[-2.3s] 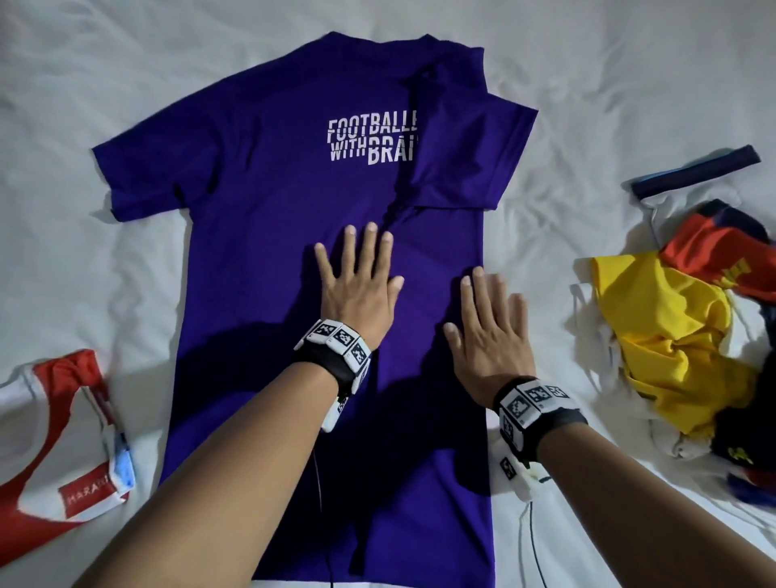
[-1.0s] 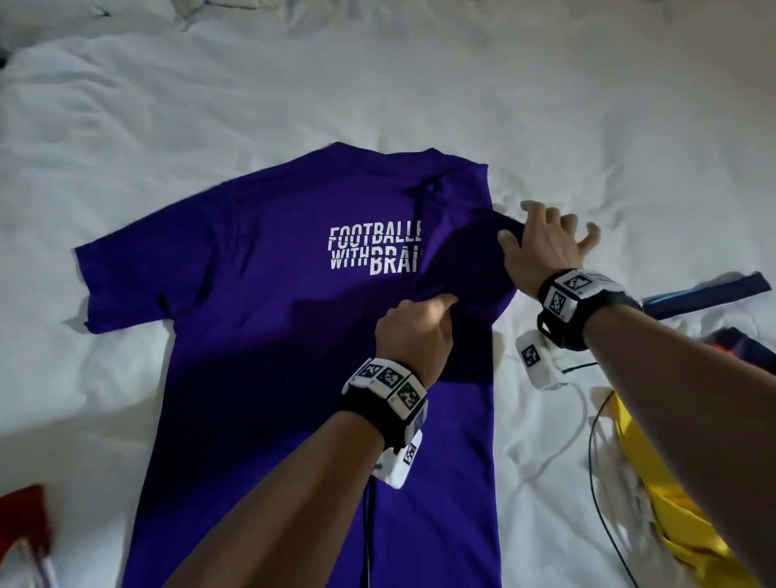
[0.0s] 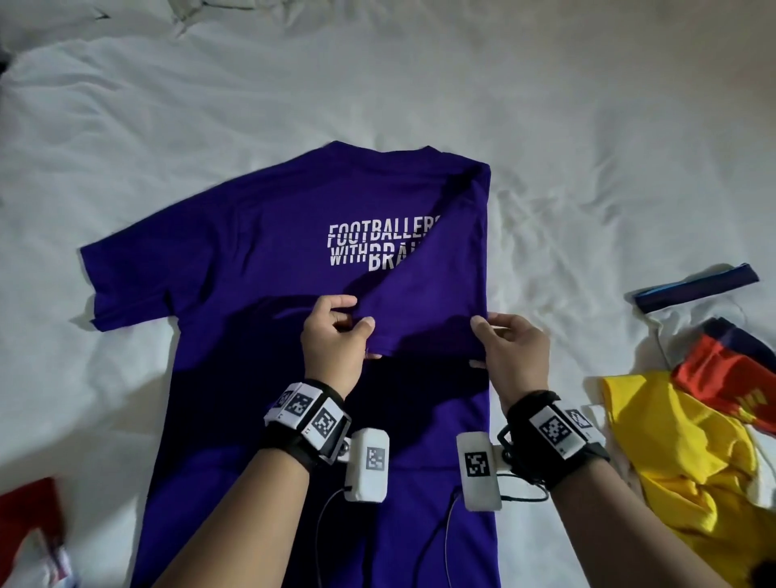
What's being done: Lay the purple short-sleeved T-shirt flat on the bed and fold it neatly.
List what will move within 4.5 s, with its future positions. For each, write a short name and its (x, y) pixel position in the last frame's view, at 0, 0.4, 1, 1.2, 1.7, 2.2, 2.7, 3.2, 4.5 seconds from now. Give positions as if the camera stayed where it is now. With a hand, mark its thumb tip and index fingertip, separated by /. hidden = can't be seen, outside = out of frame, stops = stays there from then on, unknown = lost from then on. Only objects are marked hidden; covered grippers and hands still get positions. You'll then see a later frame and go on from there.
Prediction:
purple short-sleeved T-shirt: (337, 358) (338, 350) (338, 350) (338, 350) (338, 350) (338, 350) (338, 350) (342, 348) (390, 400)
left hand: (369, 319)/(356, 300) (380, 317)/(350, 281) (398, 308)/(375, 266) (399, 305)/(375, 266) (399, 306)/(375, 266) (328, 296)/(317, 282) (214, 323)/(196, 329) (219, 323)/(217, 327) outside/(276, 573)
right hand: (478, 317)/(482, 320) (482, 306)/(504, 296) (434, 238)/(444, 198) (448, 211)/(463, 173) (433, 331)/(453, 292) (377, 311)/(397, 273) (226, 233)/(236, 208) (231, 210)/(239, 199) (345, 454)/(368, 399)

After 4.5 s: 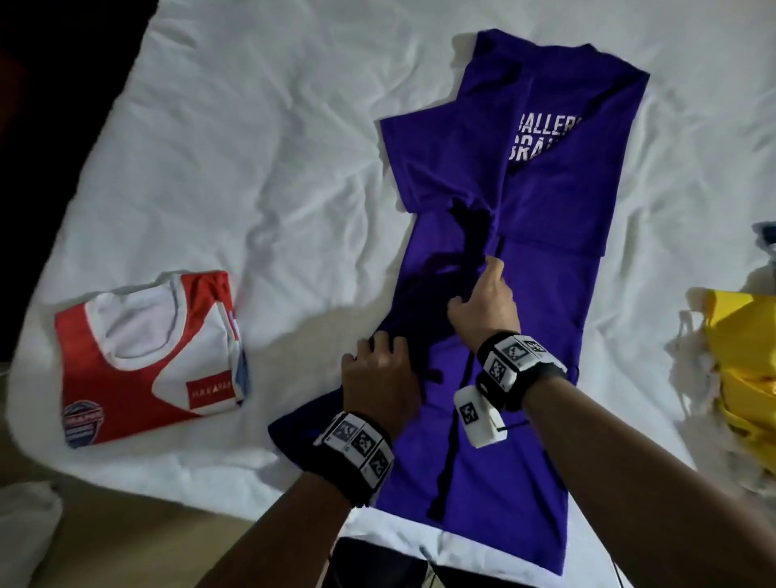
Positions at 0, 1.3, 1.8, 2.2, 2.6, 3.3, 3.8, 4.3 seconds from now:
left hand: (404, 388)/(394, 372) (419, 529)/(401, 464) (381, 413)/(357, 423) (384, 425)/(367, 428) (401, 412)/(371, 408) (444, 332)/(438, 285) (445, 334)/(440, 284) (446, 246)/(433, 255)
right hand: (460, 300)/(486, 264) (438, 413)/(470, 394) (438, 412)/(459, 428) (457, 446)/(472, 446) (479, 389)/(486, 409) (498, 254)/(510, 264) (525, 230)/(530, 235) (497, 231)/(497, 213)

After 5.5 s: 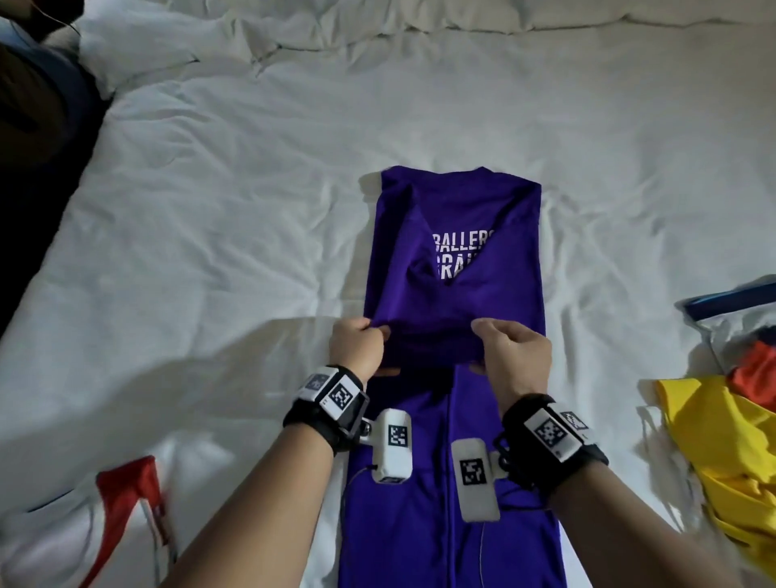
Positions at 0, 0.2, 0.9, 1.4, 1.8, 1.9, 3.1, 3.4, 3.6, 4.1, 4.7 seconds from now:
purple short-sleeved T-shirt: (451, 388) (453, 389) (457, 391) (454, 383) (454, 383) (454, 383) (454, 383) (454, 383) (454, 383) (449, 365) (450, 358)
left hand: (387, 331)/(386, 330) (374, 340)/(371, 364) (371, 351)/(369, 361) (390, 336)/(377, 297) (420, 299)/(435, 262) (415, 277)/(429, 238) (387, 354)/(372, 314) (384, 416)/(370, 373) (417, 570)/(418, 551) outside (392, 484)/(396, 474)
right hand: (478, 326)/(475, 323) (474, 345)/(477, 335) (479, 366)/(494, 344) (430, 328)/(462, 293) (435, 329)/(466, 297) (435, 330)/(466, 298) (445, 329)/(478, 294) (499, 417)/(524, 370) (489, 549)/(484, 499) outside (532, 541)/(526, 516)

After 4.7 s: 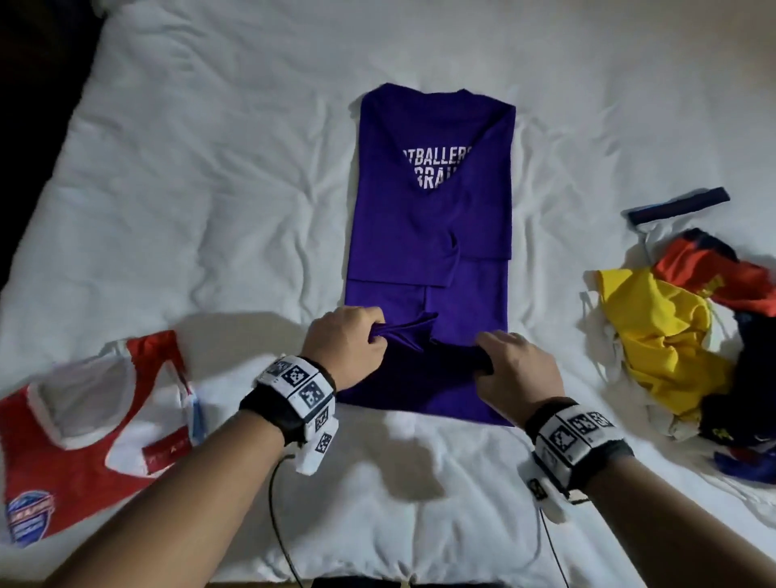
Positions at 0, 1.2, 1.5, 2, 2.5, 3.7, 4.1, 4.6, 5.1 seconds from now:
purple short-sleeved T-shirt: (430, 267) (435, 208) (435, 208) (435, 208) (435, 208) (435, 299) (433, 295) (431, 277) (431, 271)
left hand: (378, 336)/(382, 332) (420, 245)/(417, 211) (409, 237)/(405, 204) (419, 284)/(410, 247) (361, 283)/(343, 257) (376, 400)/(375, 406) (374, 299)/(362, 307) (358, 228)/(350, 233) (358, 208)/(349, 209)
right hand: (488, 381)/(484, 363) (437, 243)/(444, 208) (448, 241)/(461, 211) (433, 286)/(444, 254) (470, 301)/(484, 270) (486, 421)/(468, 389) (508, 315)/(512, 318) (500, 237)/(505, 243) (499, 209)/(506, 222)

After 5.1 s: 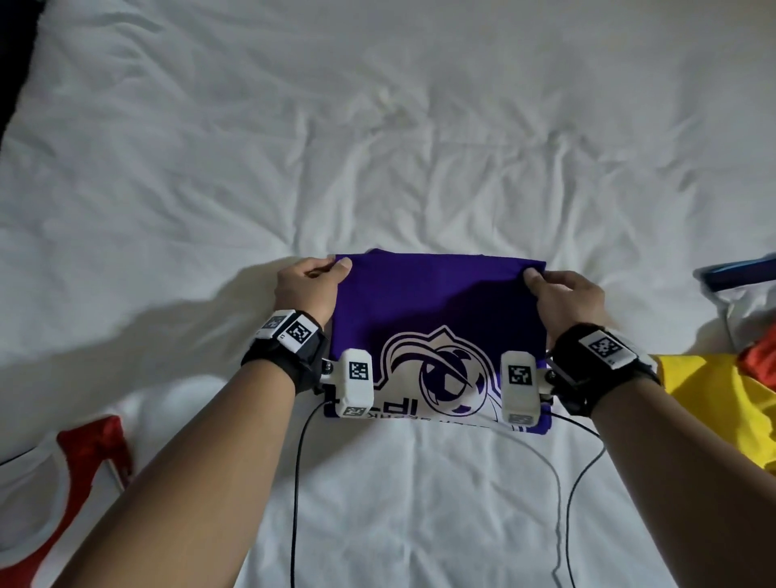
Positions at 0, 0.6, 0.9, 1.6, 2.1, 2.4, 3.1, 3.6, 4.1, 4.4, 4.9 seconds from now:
purple short-sleeved T-shirt: (439, 336) (440, 335) (440, 335) (440, 335) (441, 340) (550, 360) (393, 424) stops
left hand: (347, 256)/(337, 256) (418, 327)/(412, 279) (363, 322)/(340, 284) (458, 353)/(438, 348) (542, 373)/(528, 360) (584, 354)/(580, 359) (272, 463)/(272, 452) (279, 484)/(283, 504) (286, 414)/(274, 421) (291, 383)/(274, 389) (296, 358)/(289, 378)
right hand: (530, 263)/(538, 277) (449, 326)/(465, 282) (488, 330)/(517, 295) (530, 403)/(561, 380) (518, 432)/(536, 443) (599, 448)/(620, 429) (317, 551)/(294, 510) (412, 523)/(422, 462) (471, 409)/(490, 387) (472, 364)/(485, 366) (464, 351)/(468, 361)

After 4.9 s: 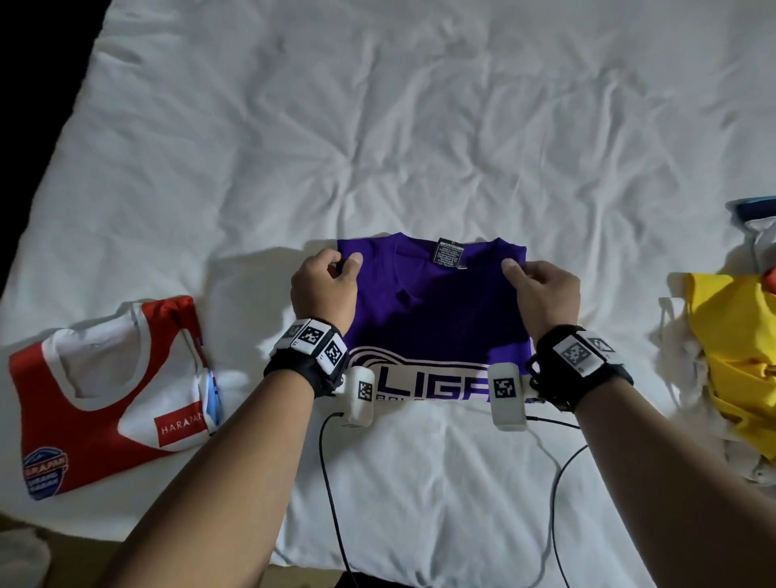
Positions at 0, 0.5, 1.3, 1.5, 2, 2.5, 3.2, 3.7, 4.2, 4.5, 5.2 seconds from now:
purple short-sleeved T-shirt: (432, 319) (430, 316) (429, 319) (429, 319) (429, 319) (429, 321) (311, 361) outside (99, 402) (96, 397) (116, 390)
left hand: (356, 252)/(347, 271) (336, 253)/(336, 281) (388, 335)/(359, 295) (388, 321)/(360, 280) (398, 332)/(379, 285) (360, 334)/(351, 311) (204, 343)/(217, 339) outside (17, 464)/outside (33, 464)/(0, 448) (4, 381)/(10, 395)
right hand: (508, 256)/(509, 270) (521, 252)/(518, 273) (465, 347)/(497, 309) (478, 334)/(519, 295) (460, 333)/(490, 289) (480, 346)/(502, 312) (397, 339)/(399, 299) (77, 349)/(59, 308) (186, 414)/(186, 366) (183, 416)/(185, 364) (88, 431)/(117, 370)

